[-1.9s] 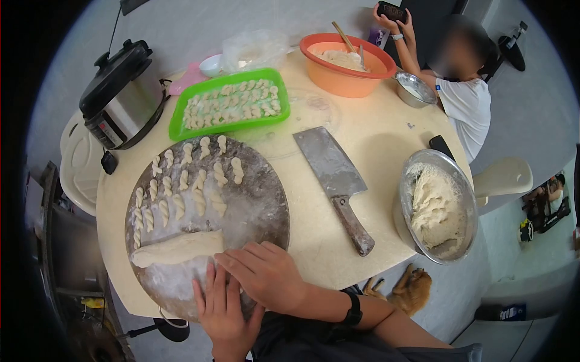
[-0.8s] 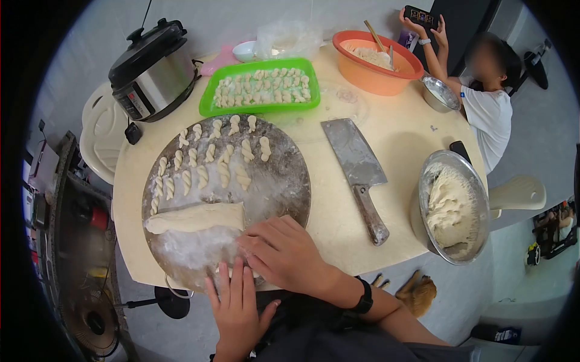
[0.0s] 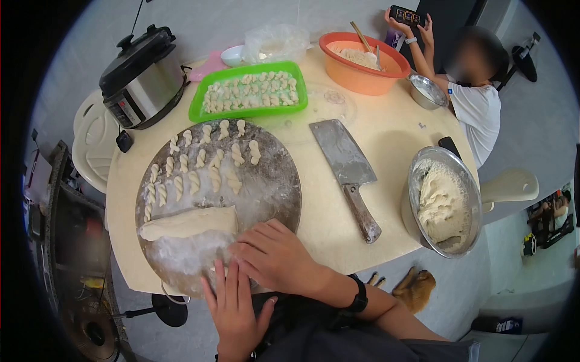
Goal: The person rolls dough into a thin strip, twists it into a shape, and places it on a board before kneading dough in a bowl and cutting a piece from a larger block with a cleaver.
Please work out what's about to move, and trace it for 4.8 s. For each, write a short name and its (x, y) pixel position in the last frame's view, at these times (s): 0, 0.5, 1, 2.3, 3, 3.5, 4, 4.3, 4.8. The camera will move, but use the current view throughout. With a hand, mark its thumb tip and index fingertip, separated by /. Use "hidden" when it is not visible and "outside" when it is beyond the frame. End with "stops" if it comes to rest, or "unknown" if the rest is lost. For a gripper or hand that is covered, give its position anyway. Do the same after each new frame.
small strip of dough: (231, 278) (237, 286) (234, 269) (238, 270) (232, 260) (234, 265) (233, 266) (226, 263) (225, 265)
left hand: (272, 302)/(240, 268) (255, 314)/(228, 285) (224, 284)/(221, 267) (203, 308)/(185, 283) (257, 298)/(220, 257) (258, 310)/(216, 264) (253, 311)/(211, 268) (252, 305)/(213, 262) (255, 306)/(216, 264)
right hand: (242, 262)/(236, 249) (254, 278)/(245, 258) (257, 266)/(241, 256) (248, 330)/(228, 281) (257, 302)/(236, 254) (263, 303)/(243, 258) (264, 301)/(245, 261) (253, 295)/(229, 255) (251, 301)/(226, 260)

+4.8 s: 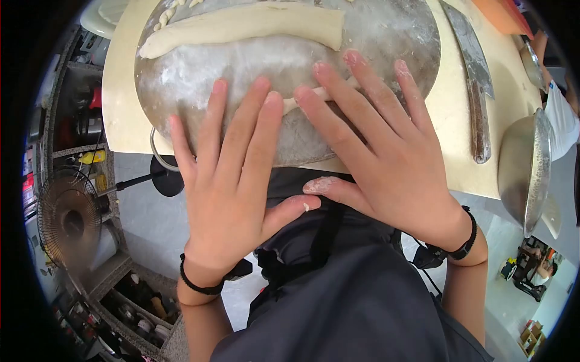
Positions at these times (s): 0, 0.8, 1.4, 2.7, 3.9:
small strip of dough: (292, 103) (288, 88) (294, 107) (394, 48) (432, 38)
left hand: (322, 199)/(271, 97) (326, 183)/(267, 66) (305, 217)/(256, 107) (362, 72)/(339, 81) outside/(388, 6)
right hand: (314, 186)/(303, 91) (298, 168)/(295, 67) (339, 192)/(316, 112) (422, 86)/(444, 48) (456, 74)/(453, 47)

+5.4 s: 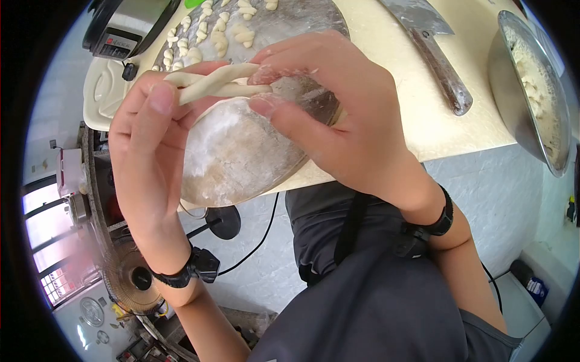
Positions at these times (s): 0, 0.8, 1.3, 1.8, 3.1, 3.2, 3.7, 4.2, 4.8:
small strip of dough: (216, 82) (226, 93) (226, 92) (228, 89) (260, 82) (258, 77) (254, 63) (270, 37) (274, 20)
left hand: (148, 90)/(195, 79) (166, 85)/(209, 82) (210, 103)/(215, 82) (227, 107)/(223, 82) (258, 100)/(252, 68) (253, 91)/(252, 67) (229, 48)/(244, 45) (247, 17)/(261, 19) (272, 9)/(265, 9)
right hand: (266, 105)/(260, 75) (268, 105)/(266, 78) (268, 102)/(265, 75) (269, 112)/(251, 67) (285, 99)/(251, 60) (284, 99)/(254, 53) (284, 90)/(282, 50) (302, 63)/(313, 27) (334, 48)/(346, 4)

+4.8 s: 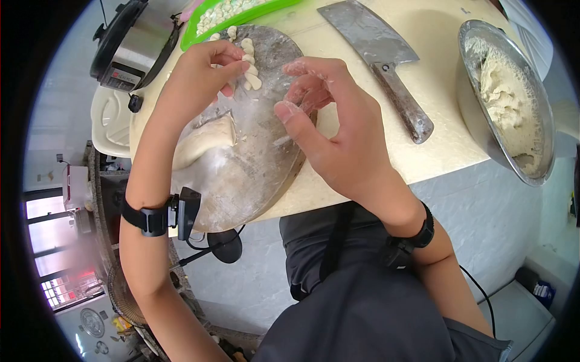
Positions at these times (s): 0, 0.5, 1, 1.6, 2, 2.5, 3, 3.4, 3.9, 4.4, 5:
left hand: (246, 65)/(242, 63) (241, 86)/(254, 59) (238, 91)/(248, 61) (256, 67)/(238, 83) (260, 79)/(234, 79) (301, 214)/(292, 188) (225, 208)/(211, 194) (217, 204)/(211, 194) (210, 198)/(209, 187) (213, 191)/(213, 185) (212, 190)/(213, 185)
right hand: (282, 110)/(289, 69) (288, 112)/(290, 71) (284, 113)/(288, 75) (287, 115)/(290, 78) (445, 222)/(483, 181) (510, 122)/(499, 74) (505, 127)/(491, 94) (524, 115)/(515, 109) (521, 78)/(512, 75) (531, 57)/(520, 58) (521, 84)/(514, 93)

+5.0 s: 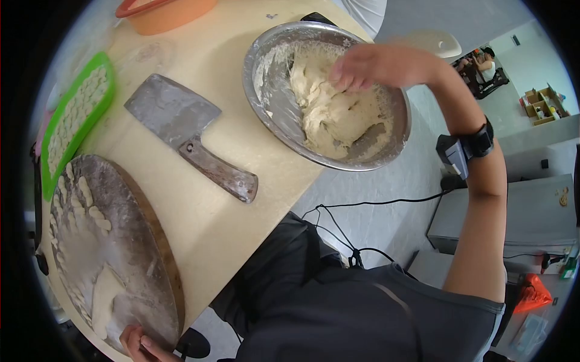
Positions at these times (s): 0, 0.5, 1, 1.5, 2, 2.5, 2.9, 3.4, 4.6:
sticky lump of dough: (337, 107) (337, 107) (334, 112) (329, 104) (333, 107) (327, 115) (332, 109) (330, 110) (325, 105)
large steel mixing bowl: (326, 97) (326, 97) (326, 97) (323, 94) (338, 103) (339, 107) (334, 107) (332, 107) (320, 109)
left hand: (140, 333)/(137, 326) (139, 333)/(135, 326) (142, 343)/(142, 334) (320, 268)/(317, 251) (341, 183)/(343, 175) (331, 184)/(335, 175) (329, 185)/(336, 175) (327, 186)/(331, 175) (331, 179)/(329, 181)
right hand: (338, 67)/(336, 78) (343, 77)/(336, 77) (356, 125)/(313, 88) (346, 97)/(326, 82) (346, 124)/(303, 81) (343, 137)/(312, 87) (334, 124)/(316, 75) (333, 109)/(331, 64) (340, 118)/(351, 76)

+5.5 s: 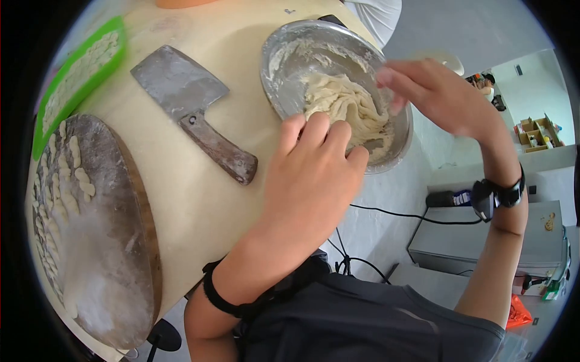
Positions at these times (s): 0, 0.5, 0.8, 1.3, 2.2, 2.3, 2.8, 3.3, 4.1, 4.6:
sticky lump of dough: (344, 106) (328, 109) (332, 112) (336, 99) (371, 85) (351, 109) (325, 113) (337, 81) (343, 103) (358, 78)
large steel mixing bowl: (336, 97) (337, 97) (344, 96) (343, 86) (340, 92) (340, 91) (332, 91) (327, 81) (336, 89) (339, 88)
left hand: (341, 169)/(343, 167) (347, 169)/(344, 169) (345, 177)/(351, 166) (347, 160)/(351, 155) (347, 173)/(352, 161) (349, 172)/(353, 162) (350, 168)/(352, 161) (338, 166)/(339, 171) (347, 169)/(348, 167) (348, 173)/(350, 175)
right hand: (388, 92)/(378, 82) (345, 134)/(315, 87) (354, 130)/(334, 100) (360, 99)/(334, 75) outside (409, 28)/(376, 18) (332, 124)/(325, 116) (320, 50)/(330, 63) (372, 116)/(340, 57) (363, 94)/(326, 59)

